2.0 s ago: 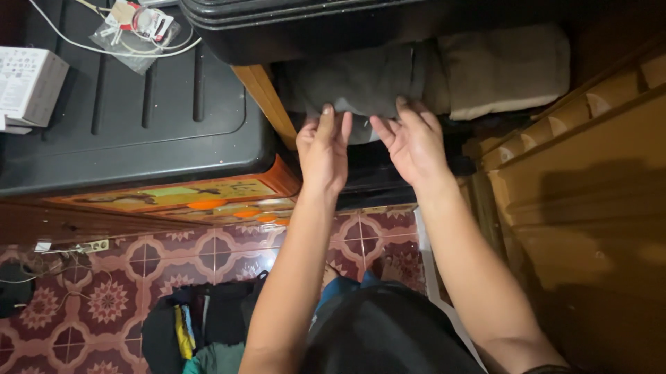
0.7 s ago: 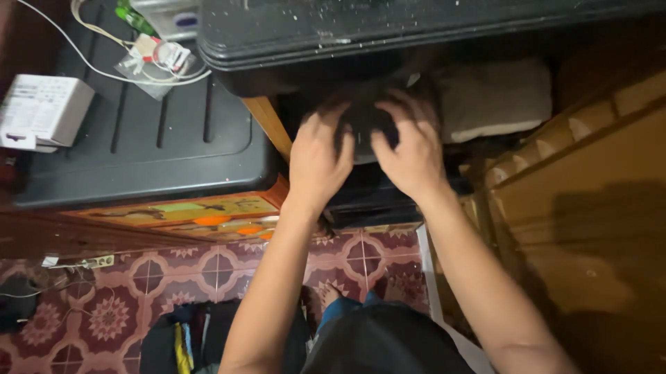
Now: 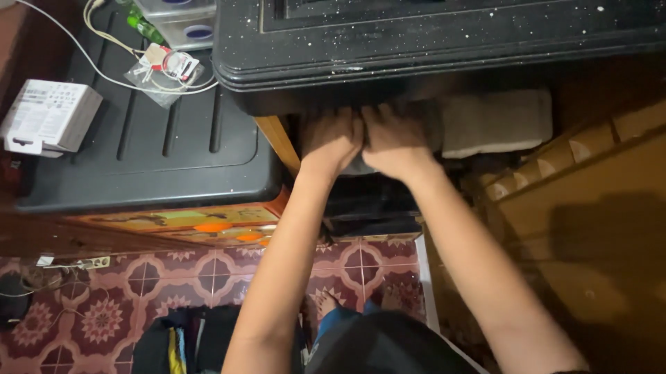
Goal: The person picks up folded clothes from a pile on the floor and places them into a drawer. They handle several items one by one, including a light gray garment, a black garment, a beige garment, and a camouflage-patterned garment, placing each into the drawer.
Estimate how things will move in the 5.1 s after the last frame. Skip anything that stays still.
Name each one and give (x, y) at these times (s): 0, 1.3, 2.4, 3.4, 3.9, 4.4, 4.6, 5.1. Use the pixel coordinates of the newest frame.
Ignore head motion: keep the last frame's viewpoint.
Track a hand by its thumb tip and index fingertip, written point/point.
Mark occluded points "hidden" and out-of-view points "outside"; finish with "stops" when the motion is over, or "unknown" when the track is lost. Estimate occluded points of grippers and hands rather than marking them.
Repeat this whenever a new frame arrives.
folded gray garment: (362, 130) (355, 118) hidden hidden hidden hidden hidden hidden
left hand: (362, 120)/(349, 125) (408, 185)/(417, 183) outside outside outside outside outside outside
right hand: (368, 146)/(361, 111) (447, 162)/(429, 172) outside outside outside outside outside outside

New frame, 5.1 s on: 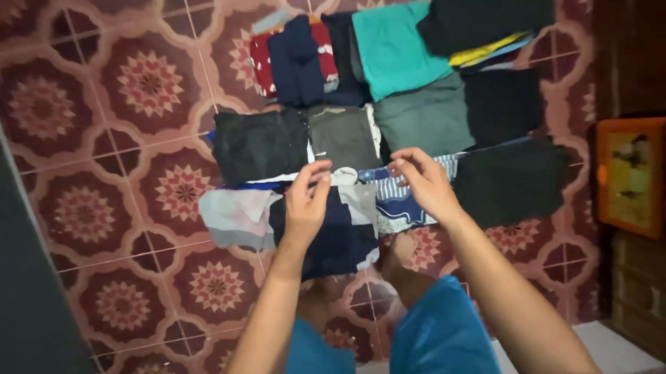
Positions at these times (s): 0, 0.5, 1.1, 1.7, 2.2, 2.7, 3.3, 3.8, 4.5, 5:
folded gray and white clothes bundle: (342, 138) (342, 138) (345, 144) (345, 144) (344, 146) (345, 144) (343, 145) (346, 142) (355, 138) (357, 161)
left hand: (325, 176)/(328, 163) (326, 152)/(329, 146) (324, 154)/(321, 145) (325, 155)/(323, 145) (326, 156)/(323, 144) (326, 157)/(323, 145) (324, 158)/(321, 147) (324, 158)/(321, 146) (336, 151)/(322, 129) (332, 170)/(334, 142)
right hand: (398, 160)/(392, 157) (374, 136)/(374, 135) (368, 146)/(378, 134) (359, 148)/(371, 135) (358, 153)/(366, 146) (353, 148)/(373, 133) (356, 154)/(368, 134) (359, 142)/(371, 127) (376, 137)/(374, 124) (394, 144)/(379, 138)

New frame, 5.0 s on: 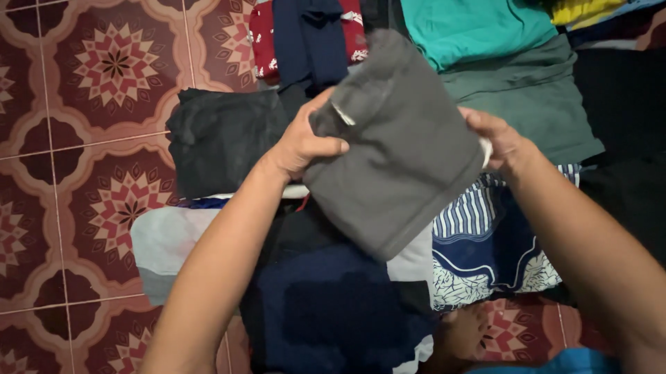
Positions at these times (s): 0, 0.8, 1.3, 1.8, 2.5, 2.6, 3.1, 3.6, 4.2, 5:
folded gray and white clothes bundle: (395, 148) (382, 118) (418, 115) hidden hidden hidden hidden hidden hidden hidden
left hand: (350, 153)/(356, 96) (331, 119)/(319, 87) (347, 125)/(325, 85) unknown
right hand: (465, 118)/(435, 113) (430, 123)/(414, 123) (517, 114)/(478, 127) unknown

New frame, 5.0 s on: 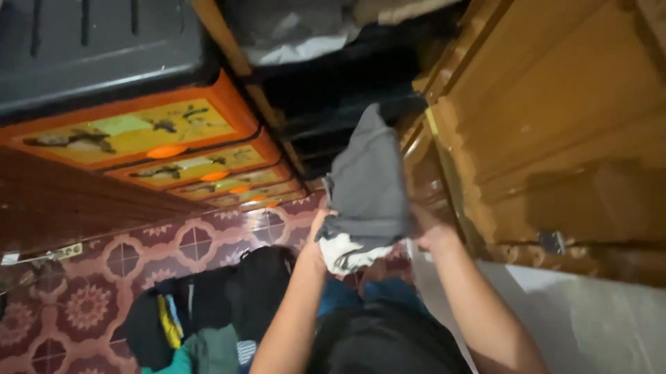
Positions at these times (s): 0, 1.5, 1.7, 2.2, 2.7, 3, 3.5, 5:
folded gray and white clothes bundle: (366, 187) (347, 102) (368, 81) (402, 25) outside outside outside outside
left hand: (346, 210)/(337, 189) (295, 145)/(299, 118) (300, 131)/(311, 116) (322, 61)/(338, 58) outside outside outside outside
right hand: (397, 198)/(396, 200) (400, 107)/(404, 100) (445, 90)/(427, 73) (482, 48)/(451, 5) outside outside outside outside/(424, 1)

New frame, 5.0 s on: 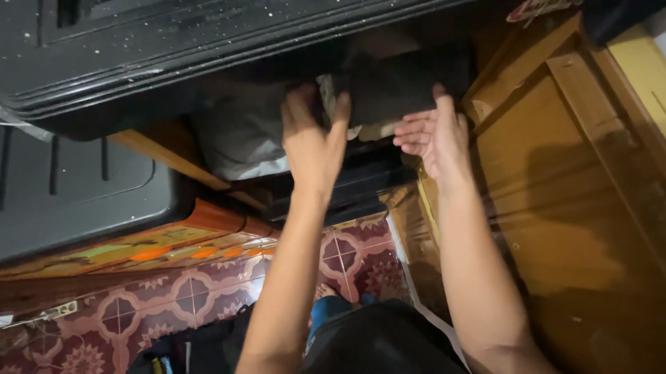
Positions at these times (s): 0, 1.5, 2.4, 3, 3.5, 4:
folded gray and white clothes bundle: (393, 91) (402, 84) (394, 89) (379, 89) (379, 89) hidden
left hand: (347, 98)/(312, 93) (376, 70)/(356, 67) (338, 135)/(334, 138) (307, 222)/(313, 215) (191, 340)/(187, 321) outside
right hand: (441, 85)/(405, 118) (425, 84)/(386, 121) (430, 94)/(402, 118) (382, 194)/(368, 189) (282, 266)/(269, 253) outside

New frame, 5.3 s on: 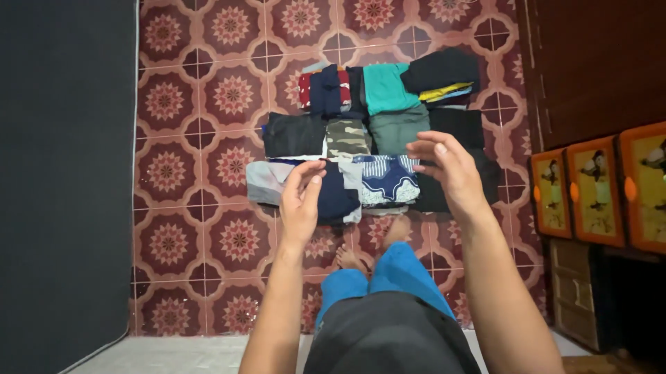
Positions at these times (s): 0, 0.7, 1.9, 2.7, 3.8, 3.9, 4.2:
left hand: (317, 177)/(320, 163) (338, 106)/(339, 96) (340, 132)/(342, 129) (339, 136)/(341, 133) (334, 132)/(330, 126) (335, 131)/(330, 125) (340, 139)/(331, 123)
right hand: (439, 145)/(421, 134) (418, 71)/(409, 67) (367, 127)/(364, 129) (360, 145)/(370, 138) (365, 133)/(370, 121) stops

